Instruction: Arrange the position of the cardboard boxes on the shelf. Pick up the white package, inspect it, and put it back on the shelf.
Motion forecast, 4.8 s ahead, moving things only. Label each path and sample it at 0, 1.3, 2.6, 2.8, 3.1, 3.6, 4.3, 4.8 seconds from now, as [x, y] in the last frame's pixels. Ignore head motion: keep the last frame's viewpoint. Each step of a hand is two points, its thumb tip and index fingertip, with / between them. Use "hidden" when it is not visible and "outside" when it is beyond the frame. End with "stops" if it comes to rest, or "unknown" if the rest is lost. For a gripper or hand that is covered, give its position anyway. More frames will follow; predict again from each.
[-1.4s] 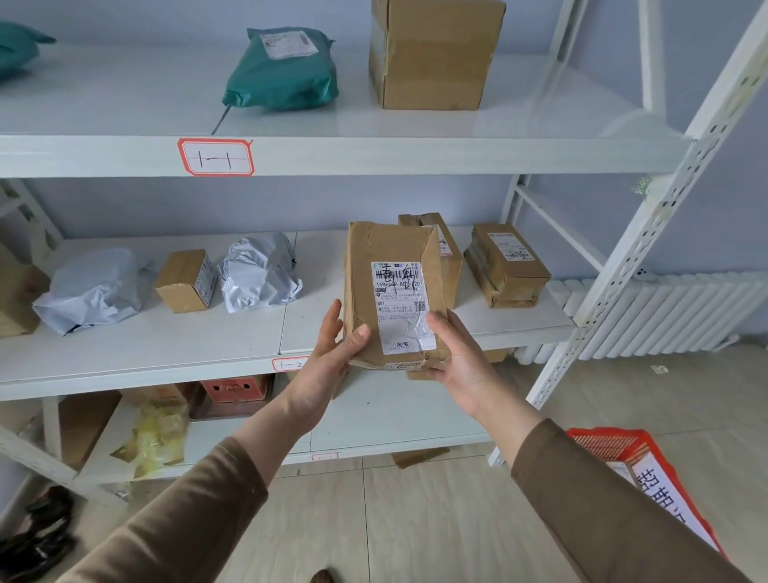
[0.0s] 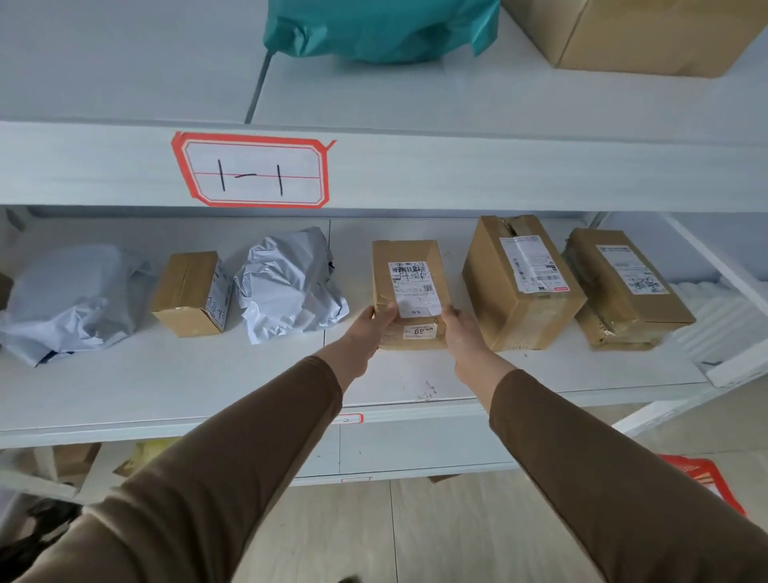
crumpled white plastic package: [288, 284] [259, 349] outside outside outside [256, 506] [278, 289] [275, 284]
left hand: [399, 303]/[400, 309] [267, 373]/[214, 322] outside outside outside [240, 519]/[227, 460] [279, 296]/[270, 304] [268, 295]/[265, 298]
right hand: [445, 304]/[439, 313] [287, 361]/[304, 336] outside outside outside [355, 478]/[317, 460] [303, 306]/[315, 303] [312, 296]/[340, 276]

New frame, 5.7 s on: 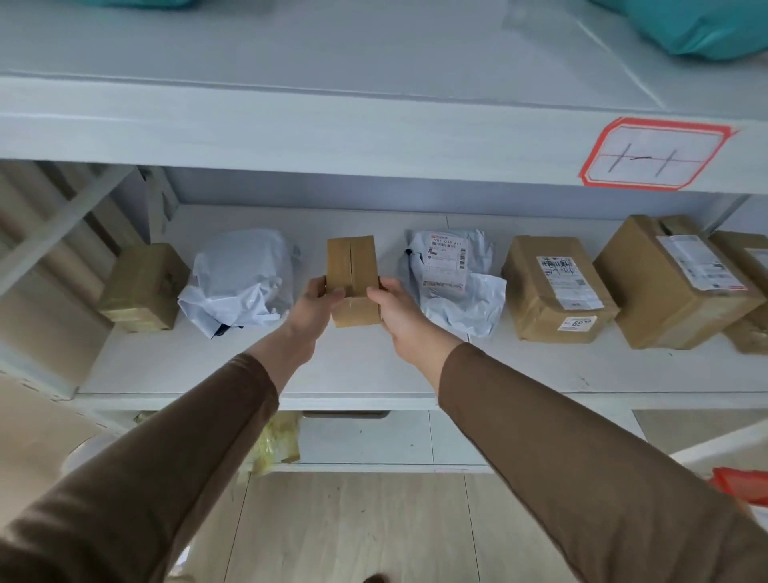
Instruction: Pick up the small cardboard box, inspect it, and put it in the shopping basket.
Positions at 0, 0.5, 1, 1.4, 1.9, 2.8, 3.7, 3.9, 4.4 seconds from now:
small brown cardboard box: [353, 280] [464, 391] [556, 563] outside [478, 503] [506, 475] outside outside outside
left hand: [342, 292]/[335, 281] [455, 489]/[442, 424] outside/[467, 553] outside/[482, 528] outside/[397, 449] [480, 468]/[471, 414] outside outside outside
right hand: [369, 289]/[370, 281] [525, 433]/[525, 419] outside/[588, 567] outside outside/[541, 481] [569, 521]/[546, 433] outside outside outside

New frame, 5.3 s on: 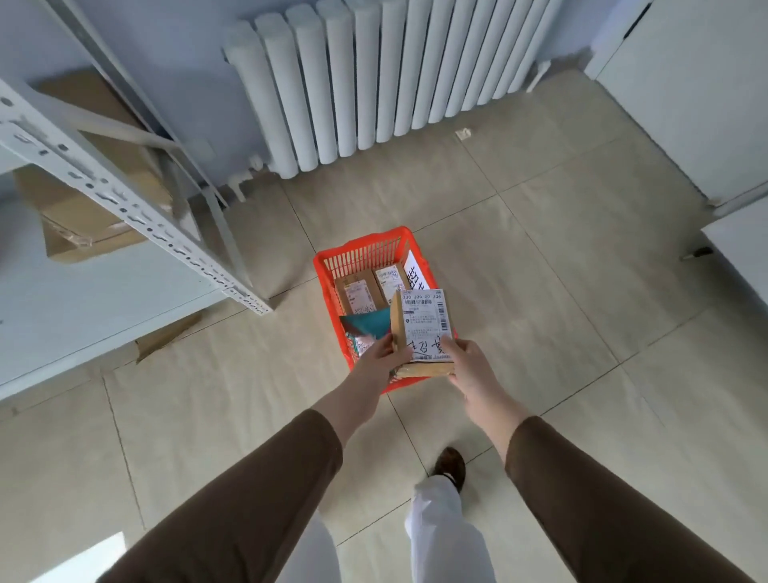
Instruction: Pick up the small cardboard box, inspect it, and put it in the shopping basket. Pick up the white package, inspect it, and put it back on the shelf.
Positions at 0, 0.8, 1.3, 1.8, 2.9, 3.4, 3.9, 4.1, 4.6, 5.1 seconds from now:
small brown cardboard box: [422, 331] [411, 336] [409, 335] [409, 334] [357, 525] hidden hidden hidden hidden hidden
left hand: [414, 352]/[413, 338] [408, 349]/[404, 345] [406, 351]/[399, 344] [409, 349]/[399, 346] outside unknown
right hand: [441, 335]/[441, 340] [422, 340]/[423, 344] [421, 341]/[424, 338] [419, 341]/[421, 336] outside unknown

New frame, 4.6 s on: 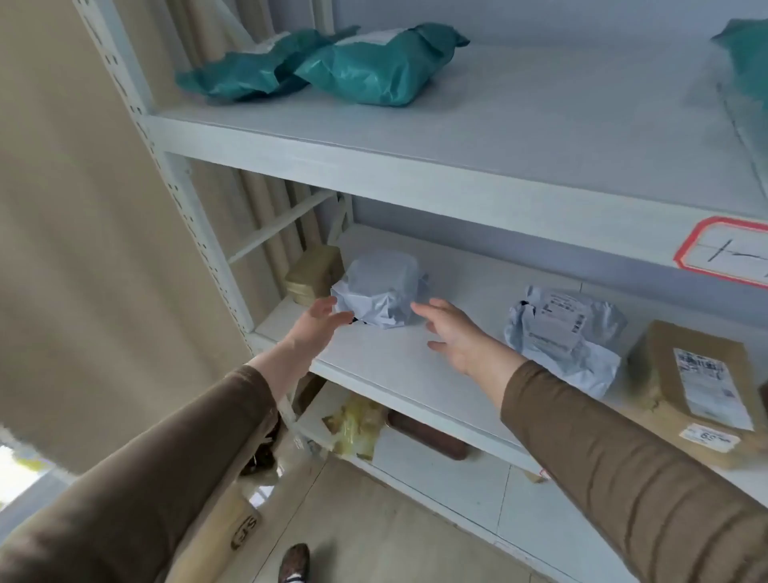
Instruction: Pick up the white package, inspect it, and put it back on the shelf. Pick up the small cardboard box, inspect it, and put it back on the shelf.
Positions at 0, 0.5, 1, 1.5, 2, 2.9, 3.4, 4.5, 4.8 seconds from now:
puffy white plastic package: [379, 287] [378, 286] [371, 303] [317, 387] [274, 417] [313, 469] [332, 372] [389, 288] [393, 285]
left hand: [353, 312]/[337, 299] [360, 273]/[348, 266] [355, 299]/[356, 284] [266, 391]/[273, 339] [217, 479]/[257, 420] [257, 409]/[268, 328] [293, 399]/[310, 343] [365, 302]/[370, 292] [374, 297]/[374, 288]
right hand: [412, 305]/[422, 298] [388, 280]/[402, 287] [379, 302]/[381, 299] [325, 434]/[350, 410] [291, 523]/[306, 475] [305, 492]/[345, 411] [351, 361]/[419, 328] [389, 305]/[396, 307] [392, 291]/[400, 303]

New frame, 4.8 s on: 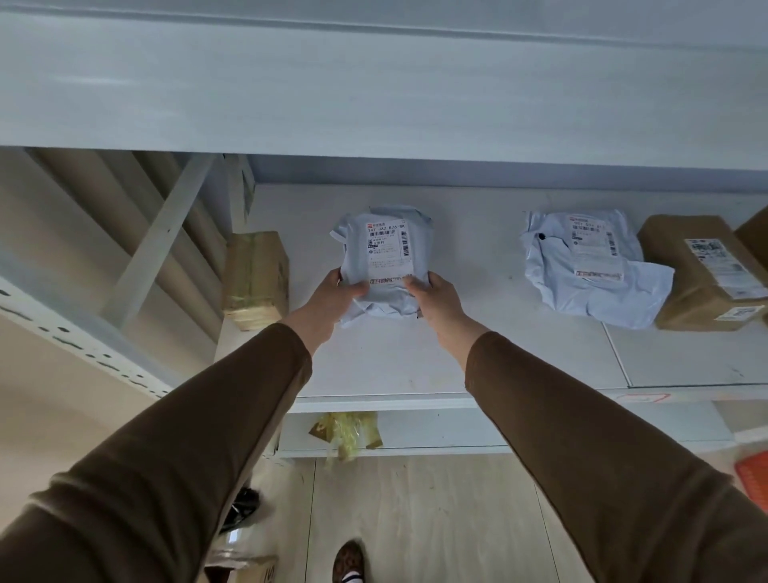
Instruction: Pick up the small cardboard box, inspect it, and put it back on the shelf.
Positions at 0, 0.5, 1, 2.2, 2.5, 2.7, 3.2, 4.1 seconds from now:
small taped cardboard box marked 8222: [256, 279] [256, 279] [263, 285] outside outside outside [627, 547] [278, 342]
left hand: [370, 286]/[354, 273] [246, 266]/[211, 241] [249, 309]/[250, 291] outside outside outside outside/[549, 544] [268, 378]/[268, 374]
right hand: [402, 273]/[404, 282] [275, 282]/[293, 242] [271, 302]/[276, 283] outside outside outside/[697, 566] outside/[683, 506] [286, 369]/[298, 374]

